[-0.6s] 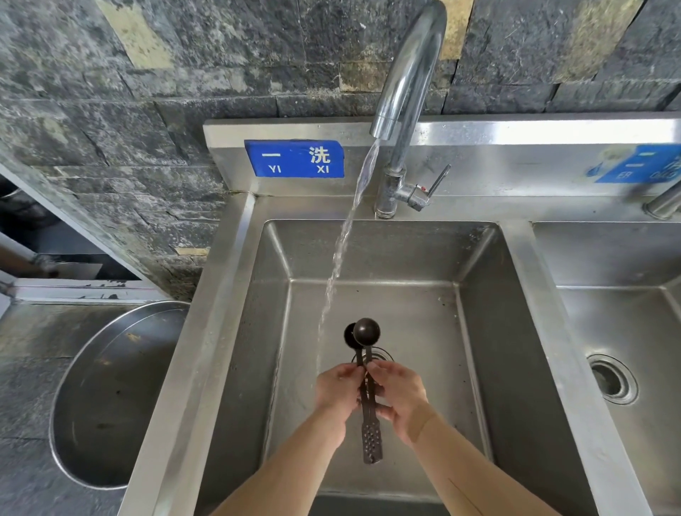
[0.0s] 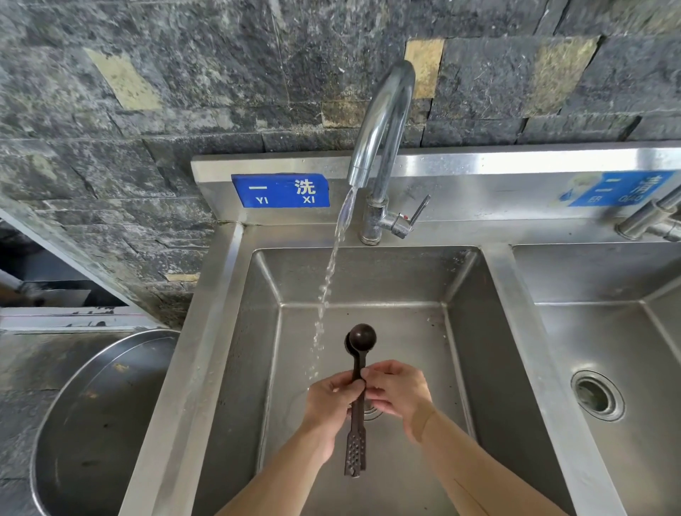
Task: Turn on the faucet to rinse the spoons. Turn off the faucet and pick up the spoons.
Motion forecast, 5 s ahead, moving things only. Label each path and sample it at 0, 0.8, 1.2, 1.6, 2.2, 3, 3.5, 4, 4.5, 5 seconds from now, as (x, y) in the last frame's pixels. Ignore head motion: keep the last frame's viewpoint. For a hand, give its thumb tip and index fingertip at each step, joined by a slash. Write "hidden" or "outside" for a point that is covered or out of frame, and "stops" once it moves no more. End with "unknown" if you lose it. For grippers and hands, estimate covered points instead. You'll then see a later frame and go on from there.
dark brown long-handled measuring spoon: (359, 396) (368, 358) (361, 358) (361, 363) (364, 366) (395, 364) (458, 375) (494, 418) outside hidden
dark brown long-handled measuring spoon: (358, 399) (366, 360) (361, 361) (360, 365) (362, 370) (391, 367) (452, 376) (397, 385) (499, 456) outside
left hand: (363, 385)/(369, 377) (371, 346)/(369, 340) (368, 346)/(365, 341) (366, 351)/(362, 347) (369, 354)/(367, 350) (398, 352)/(409, 349) (463, 369)/(481, 364) (410, 376)/(415, 382) (519, 464)/(520, 466) unknown
right hand: (363, 376)/(365, 377) (417, 199)/(419, 212) (422, 202)/(422, 214) (417, 203)/(418, 209) (419, 203)/(415, 201) (417, 356)/(404, 359) (469, 358)/(457, 349) (489, 388)/(483, 398) outside unknown

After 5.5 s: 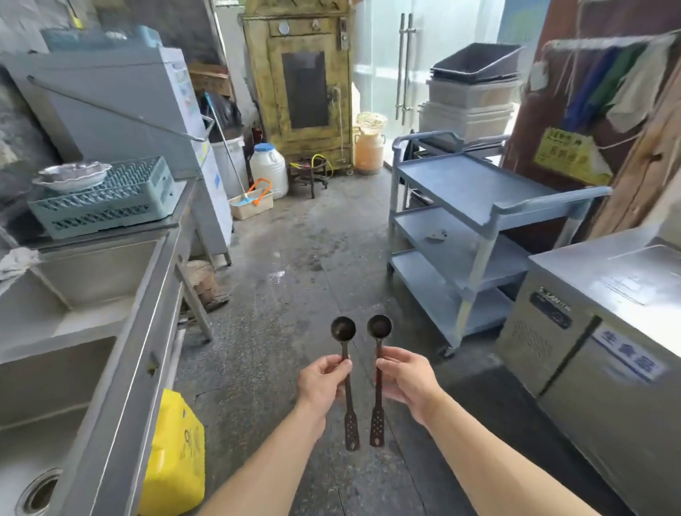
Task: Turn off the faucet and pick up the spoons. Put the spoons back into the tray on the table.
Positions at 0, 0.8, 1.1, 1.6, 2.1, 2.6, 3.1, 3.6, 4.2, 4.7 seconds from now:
dark brown long-handled measuring spoon: (378, 381) (526, 325) (534, 292) (575, 267) (621, 245) (646, 234) (665, 250) (659, 273) (648, 283) (648, 284)
dark brown long-handled measuring spoon: (347, 383) (499, 316) (507, 285) (552, 259) (601, 239) (631, 231) (650, 244) (649, 261) (641, 277) (637, 280)
left hand: (355, 364)/(354, 361) (504, 303)/(508, 300) (514, 274)/(514, 273) (563, 248)/(563, 250) (611, 230)/(609, 232) (641, 223)/(639, 226) (658, 239)/(658, 240) (653, 257)/(657, 255) (643, 270)/(643, 275) (638, 274)/(639, 278)
right hand: (383, 363)/(376, 353) (532, 311)/(536, 302) (540, 281)/(548, 274) (580, 256)/(587, 254) (628, 239)/(632, 238) (651, 229)/(657, 227) (672, 246)/(676, 245) (665, 272)/(668, 268) (657, 283)/(658, 283) (662, 285)/(661, 286)

